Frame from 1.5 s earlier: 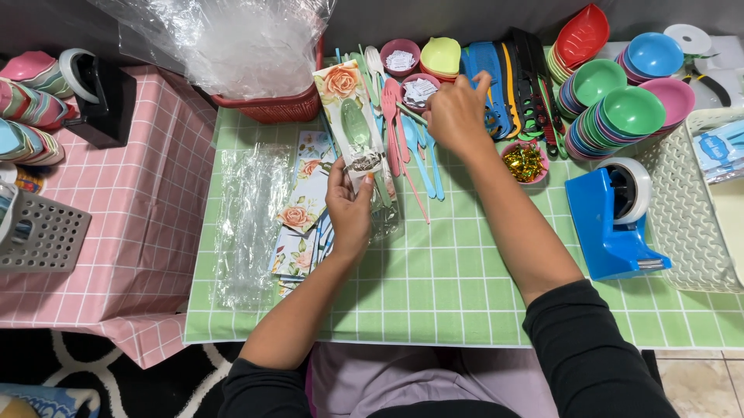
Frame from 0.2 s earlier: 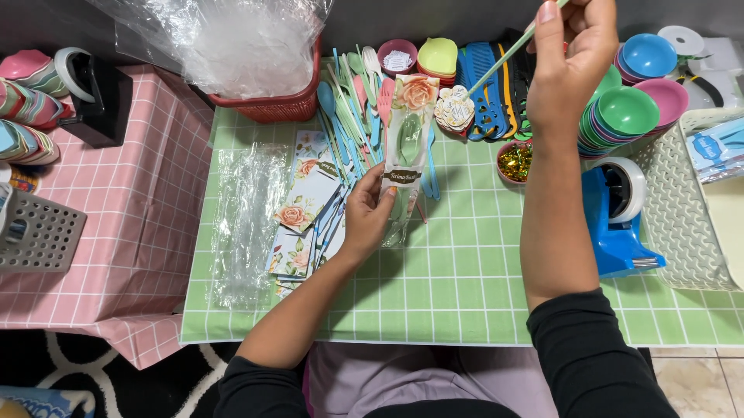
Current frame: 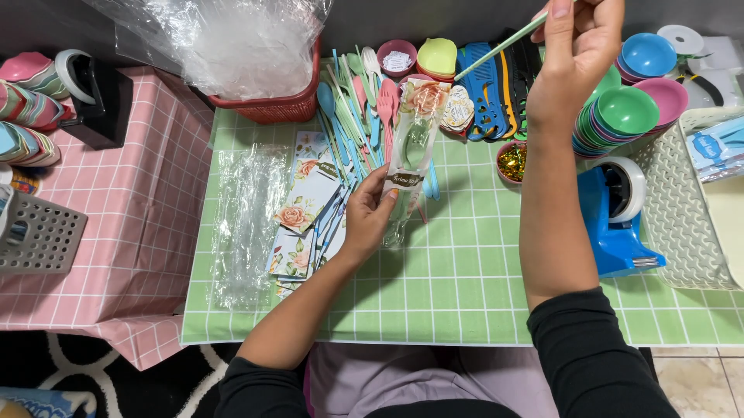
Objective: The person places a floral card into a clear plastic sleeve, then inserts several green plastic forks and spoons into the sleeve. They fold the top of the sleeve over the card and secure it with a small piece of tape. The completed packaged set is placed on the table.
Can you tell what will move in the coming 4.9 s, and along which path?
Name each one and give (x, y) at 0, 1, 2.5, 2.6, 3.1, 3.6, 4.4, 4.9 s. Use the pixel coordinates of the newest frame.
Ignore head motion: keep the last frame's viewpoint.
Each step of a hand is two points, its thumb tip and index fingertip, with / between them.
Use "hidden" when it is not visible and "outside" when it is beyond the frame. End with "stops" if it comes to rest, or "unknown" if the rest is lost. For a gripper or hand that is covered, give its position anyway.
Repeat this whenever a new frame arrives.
clear plastic sleeve with floral card and green cutlery: (413, 153) (422, 161) (422, 158) (422, 159) (419, 158) (421, 158) (280, 122) (257, 130)
pale green plastic chopstick: (511, 39) (471, 61) (428, 116) (428, 117) (417, 137) (417, 143) (263, 127) (238, 134)
left hand: (396, 192)/(392, 164) (402, 197)/(400, 169) (401, 196)/(399, 167) (402, 196)/(399, 168) (408, 199)/(399, 167) (409, 197)/(400, 166) (306, 165)/(275, 148) (289, 167)/(257, 154)
right hand: outside (475, 43)/(491, 24) (432, 74)/(445, 47) (431, 75)/(443, 52) (426, 79)/(425, 77) (426, 86)/(420, 82) (367, 153)/(340, 137) (342, 171)/(334, 156)

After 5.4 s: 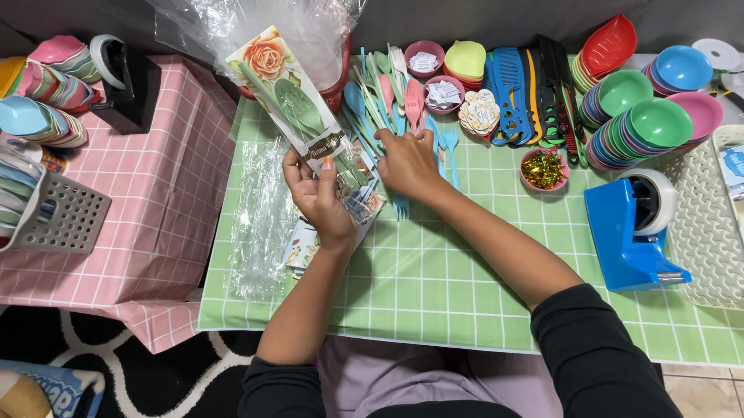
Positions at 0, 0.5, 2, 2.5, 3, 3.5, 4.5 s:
clear plastic sleeve with floral card and green cutlery: (306, 121) (369, 132) (473, 174) (469, 177) (467, 174) (464, 170) (463, 169)
pale green plastic chopstick: (288, 123) (355, 132) hidden hidden hidden hidden hidden
pale green plastic chopstick: (379, 125) (459, 29) (582, 26) (519, 69) (509, 74) (503, 79) (498, 83)
left hand: (328, 159)/(299, 143) (379, 175)/(357, 151) (454, 210)/(450, 175) (448, 209)/(447, 175) (444, 206)/(443, 175) stops
right hand: (385, 160)/(377, 139) (496, 59)/(477, 38) (559, 28)/(559, 28) (516, 53)/(523, 52) (503, 65)/(529, 23) (497, 72)/outside (489, 74)/(527, 9)

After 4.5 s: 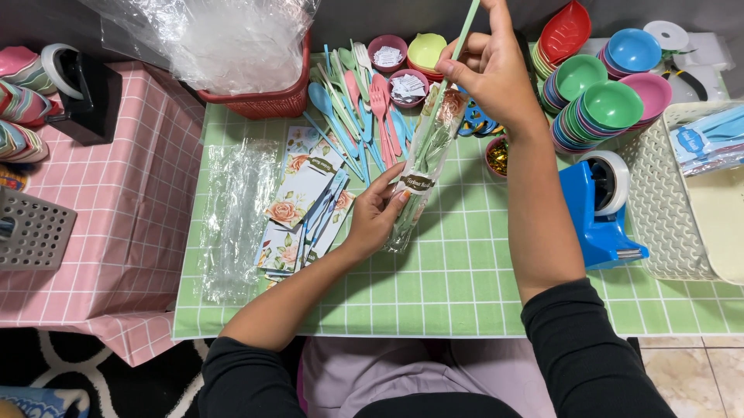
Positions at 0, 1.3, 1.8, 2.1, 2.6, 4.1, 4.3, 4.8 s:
clear plastic sleeve with floral card and green cutlery: (425, 160) (423, 160) (422, 160) (421, 160) (424, 159) (417, 159) (414, 159) (410, 158)
pale green plastic chopstick: (450, 72) (428, 108) (426, 117) (425, 121) (425, 128) (412, 144) (408, 144) (403, 146)
left hand: (407, 195)/(404, 163) (401, 196)/(400, 161) (400, 194)/(398, 161) (400, 193)/(398, 162) (399, 195)/(399, 163) (397, 189)/(394, 159) stops
right hand: (440, 63)/outside (441, 55)/(442, 37) (442, 55)/(442, 47) (441, 60)/(441, 54) (438, 69)/(440, 62) (425, 72)/(423, 86) (425, 74)/(422, 85) (423, 85)/(418, 76)

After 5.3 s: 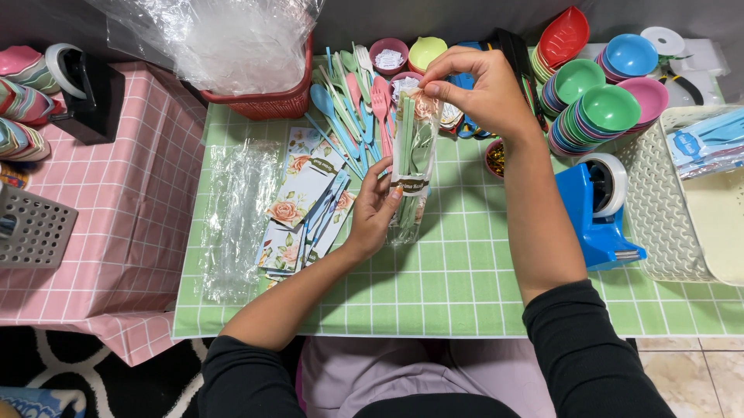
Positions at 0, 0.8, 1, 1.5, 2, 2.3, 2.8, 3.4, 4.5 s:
clear plastic sleeve with floral card and green cutlery: (413, 160) (411, 160) (411, 160) (409, 166) (407, 173) stops
right hand: (421, 87)/(422, 89) (419, 84)/(423, 85) (420, 83)/(423, 84) (414, 94)/(426, 87) (416, 91)/(425, 90) (404, 110)/(416, 102) (396, 123)/(405, 100) (403, 129)/(404, 110) (398, 117)/(401, 94)

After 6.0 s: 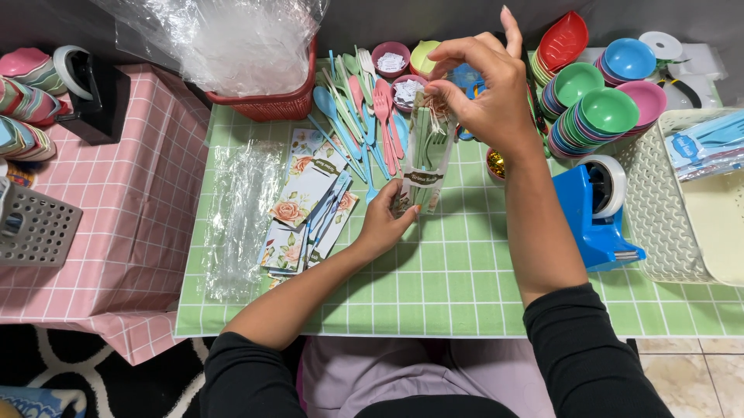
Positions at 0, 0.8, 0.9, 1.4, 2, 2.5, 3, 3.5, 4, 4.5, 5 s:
clear plastic sleeve with floral card and green cutlery: (428, 149) (425, 148) (421, 141) (433, 134) (489, 98) (465, 105) (449, 110) (443, 112) (440, 113) (446, 120) (452, 110)
left hand: (418, 207)/(417, 186) (422, 209)/(418, 187) (422, 207)/(416, 186) (437, 210)/(427, 193) (465, 186)/(464, 170) (468, 184)/(456, 179) (452, 188)/(446, 181) (451, 188)/(447, 177) (453, 188)/(446, 177) (447, 192)/(445, 177) (453, 190)/(444, 160)
right hand: (424, 81)/(433, 59) (479, 105)/(487, 84) (458, 150)/(464, 131) (437, 202)/(449, 204) (482, 177)/(484, 184) (459, 196)/(472, 167) (458, 200)/(476, 160) (457, 200)/(472, 164) (456, 201)/(471, 164) (453, 203)/(470, 164) (447, 200)/(461, 170)

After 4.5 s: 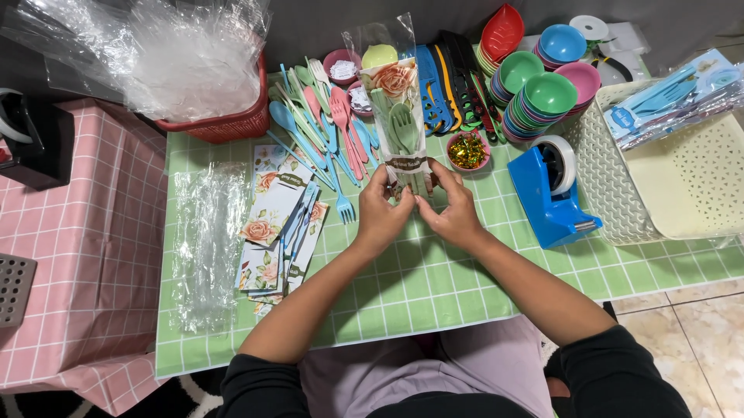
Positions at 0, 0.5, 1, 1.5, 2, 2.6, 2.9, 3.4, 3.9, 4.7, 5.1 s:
clear plastic sleeve with floral card and green cutlery: (399, 121) (403, 111) (395, 110) (398, 122) (424, 144) (436, 170) (432, 174) (428, 176) stops
left hand: (410, 190)/(406, 176) (415, 188)/(402, 160) (402, 174)/(394, 149) (394, 170)/(391, 149) (414, 183)/(415, 164) (423, 189)/(419, 166) (423, 190)/(410, 161) (421, 188)/(407, 167) (424, 189)/(407, 172) (420, 188)/(406, 175) (417, 186)/(408, 173)
right hand: (418, 200)/(428, 161) (411, 198)/(421, 167) (416, 189)/(422, 184) (410, 194)/(417, 190) (437, 174)/(436, 156) (435, 177)/(439, 170) (430, 181)/(435, 172) (428, 185)/(430, 174) (424, 191)/(426, 177) (433, 183)/(426, 175) (433, 181)/(429, 171)

